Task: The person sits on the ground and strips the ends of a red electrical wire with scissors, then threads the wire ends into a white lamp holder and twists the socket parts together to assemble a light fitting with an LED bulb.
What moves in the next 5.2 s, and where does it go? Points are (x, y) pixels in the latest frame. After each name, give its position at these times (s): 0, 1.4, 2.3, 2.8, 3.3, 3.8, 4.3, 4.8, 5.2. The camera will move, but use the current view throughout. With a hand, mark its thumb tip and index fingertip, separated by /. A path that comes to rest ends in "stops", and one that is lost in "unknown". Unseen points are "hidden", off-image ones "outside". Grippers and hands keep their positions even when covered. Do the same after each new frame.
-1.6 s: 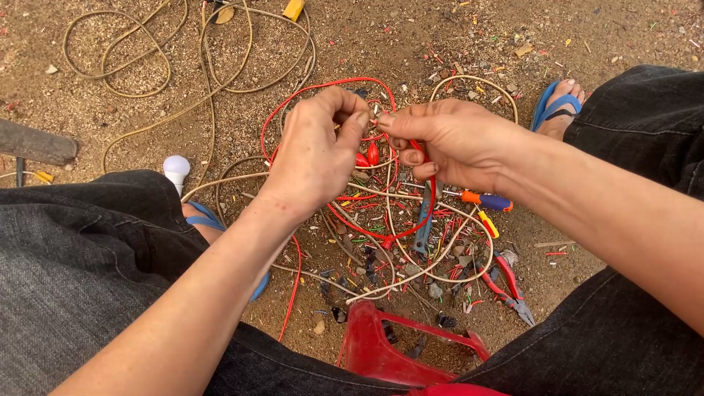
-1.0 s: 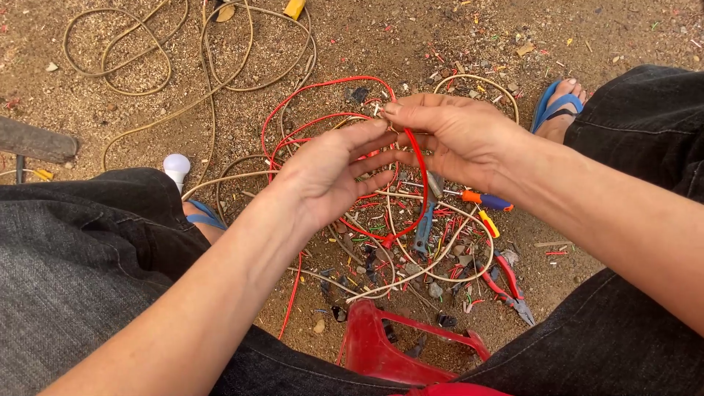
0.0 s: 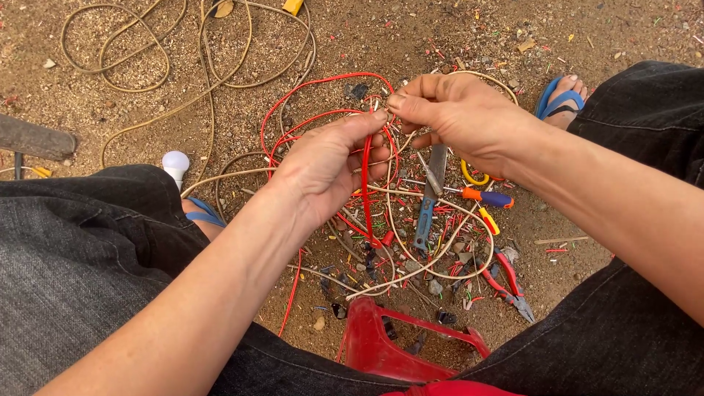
red electrical wire: (365, 185) (345, 191) (343, 191) (335, 183) (337, 183) (340, 173) (335, 186) (340, 191) (339, 191)
scissors with yellow and orange handles: (477, 171) (477, 171) (477, 171) (477, 171) (477, 171) (439, 95) (427, 79) (425, 124) (424, 178)
left hand: (380, 114)/(377, 122) (373, 114)/(377, 115) (379, 117)/(378, 126) (353, 106)/(346, 118) (341, 119)/(346, 118) (335, 109)/(346, 115) (326, 120)/(335, 123) (334, 122)/(333, 126) (337, 117)/(336, 121)
right hand: (390, 99)/(395, 107) (397, 109)/(396, 117) (394, 119)/(396, 120) (481, 186)/(486, 188) (478, 169)/(495, 172) (483, 169)/(505, 155) (468, 152)/(484, 166) (407, 184)/(412, 188) (413, 173)/(416, 229)

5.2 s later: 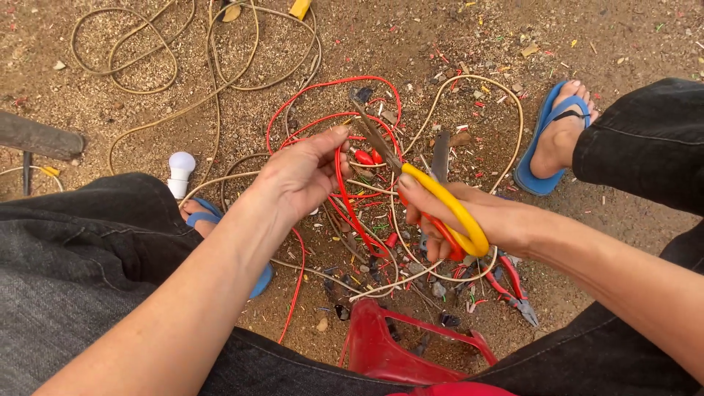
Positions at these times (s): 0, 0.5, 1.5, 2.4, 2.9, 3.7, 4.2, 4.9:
red electrical wire: (343, 196) (335, 204) (336, 206) (339, 204) (346, 199) (360, 209) (378, 209) (407, 207)
scissors with yellow and orange handles: (412, 180) (406, 205) (402, 210) (409, 193) (443, 173) (479, 164) (478, 150) (466, 220)
left hand: (341, 130)/(341, 133) (340, 136)/(342, 137) (338, 136)/(343, 135) (338, 133)/(343, 133) (339, 129)/(346, 125) (353, 158)/(356, 149) (369, 164)/(368, 154) (369, 149)/(360, 131)
right hand: (405, 178)/(412, 231) (407, 180)/(409, 235) (406, 183)/(410, 238) (411, 174)/(416, 226) (435, 139)/(426, 186) (472, 187)/(491, 185) (465, 160)/(481, 136) (367, 144)/(365, 168)

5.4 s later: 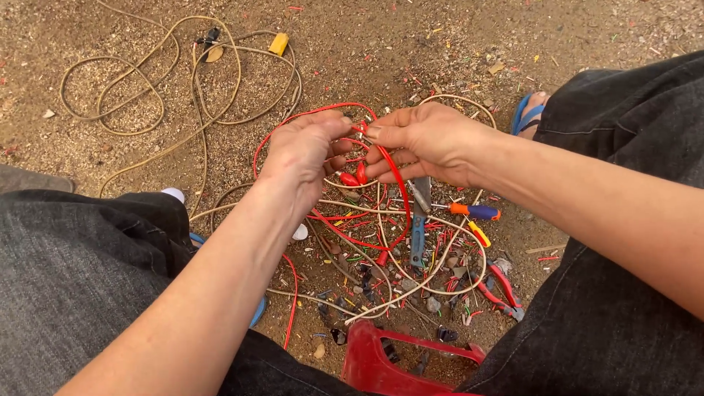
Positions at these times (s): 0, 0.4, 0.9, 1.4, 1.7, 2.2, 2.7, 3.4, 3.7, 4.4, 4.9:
red electrical wire: (401, 187) (398, 187) (413, 190) (421, 195) (420, 196) (423, 194) (420, 198) (451, 194) stops
left hand: (348, 124)/(335, 117) (345, 121)/(330, 110) (287, 96)/(292, 96) (350, 133)/(353, 146) (349, 134)/(354, 143) (325, 100)/(336, 125) (353, 128)/(365, 162) (367, 155)/(382, 185) (333, 138)/(347, 146) (369, 159)/(367, 167) (357, 154)/(352, 145)
right hand: (371, 133)/(370, 139) (368, 126)/(366, 131) (378, 123)/(379, 132) (375, 137)/(379, 140) (377, 136)/(377, 142) (379, 130)/(380, 138) (372, 139)/(375, 150) (396, 147)/(408, 148) (400, 137)/(411, 141) (394, 150)/(403, 154) (394, 146)/(403, 149)

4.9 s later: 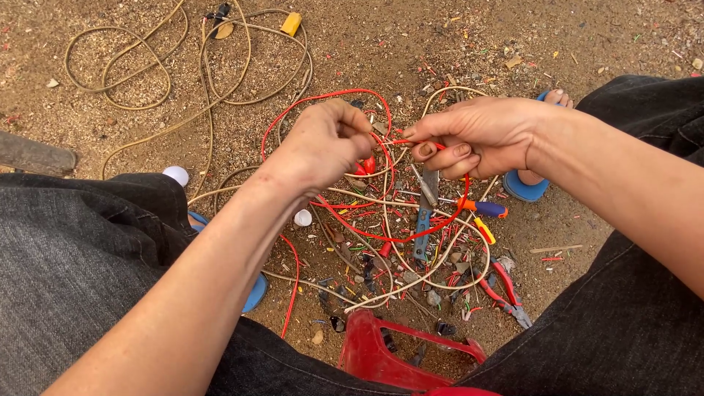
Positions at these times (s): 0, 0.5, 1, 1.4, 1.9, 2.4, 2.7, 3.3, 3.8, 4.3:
left hand: (370, 142)/(365, 133) (375, 131)/(372, 150) (376, 152)/(381, 165) (381, 129)/(380, 159) (377, 151)/(381, 164) (376, 122)/(377, 147) (380, 142)/(379, 152) (354, 120)/(354, 137) (385, 145)/(381, 158) (372, 122)/(368, 135)
right hand: (410, 136)/(419, 140) (410, 143)/(418, 146) (406, 143)/(414, 150) (407, 142)/(413, 149) (407, 142)/(413, 149) (410, 134)/(418, 140) (408, 138)/(415, 143) (403, 140)/(411, 147) (403, 142)/(407, 151) (405, 150)/(409, 158)

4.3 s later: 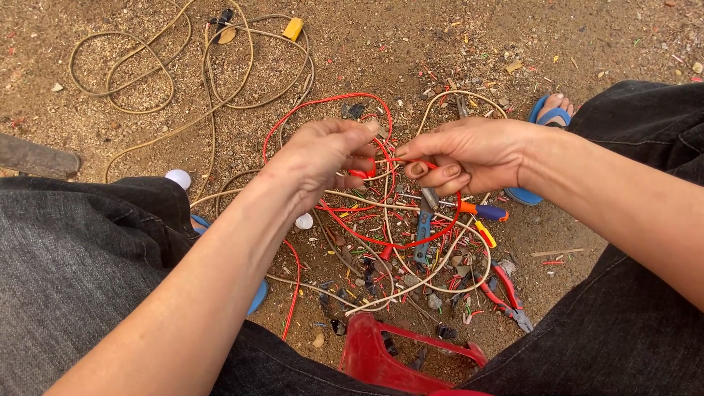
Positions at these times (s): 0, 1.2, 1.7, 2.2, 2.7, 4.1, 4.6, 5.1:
red electrical wire: (458, 205) (448, 210) (443, 206) (435, 203) (438, 205) (449, 204) (458, 204) (452, 216)
left hand: (372, 127)/(369, 140) (310, 95)/(319, 96) (384, 141)/(376, 153) (384, 135)/(383, 139) (379, 141)/(376, 151) (382, 139)/(397, 165) (299, 86)/(325, 116) (383, 159)/(382, 165)
right hand: (405, 155)/(409, 163) (399, 155)/(404, 159) (395, 145)/(394, 156) (395, 135)/(395, 145) (394, 138)/(397, 148) (392, 145)/(400, 152) (404, 143)/(409, 152) (393, 164)/(401, 174)

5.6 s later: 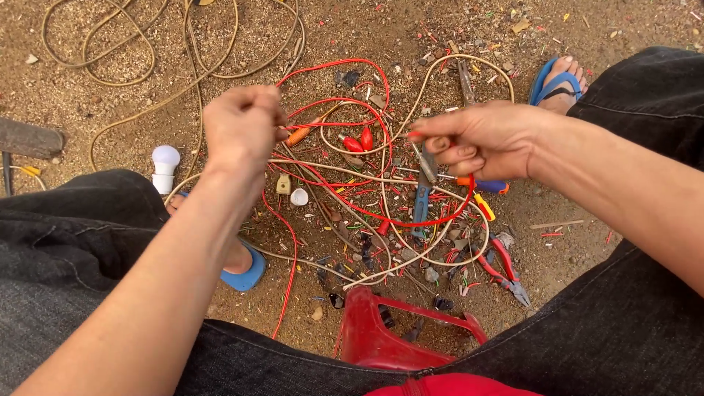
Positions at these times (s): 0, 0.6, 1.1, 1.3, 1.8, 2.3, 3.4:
red electrical wire: (470, 191) (463, 175) (453, 173) (449, 173) (450, 177) (439, 163) (461, 136)
white lamp holder cap: (299, 197) (299, 197) (299, 197) (299, 197) (300, 186) (295, 187) (305, 61)
left hand: (267, 92)/(272, 96) (227, 121)/(230, 115) (288, 187)/(286, 197) (297, 185)/(298, 202) (291, 182)/(292, 201) (290, 180)/(293, 184) (273, 40)/(302, 42)
right hand: (418, 125)/(416, 139) (433, 106)/(430, 114) (421, 108)/(419, 112) (414, 110)/(413, 118) (411, 112)/(410, 122) (399, 94)/(406, 103) (421, 44)/(405, 48)

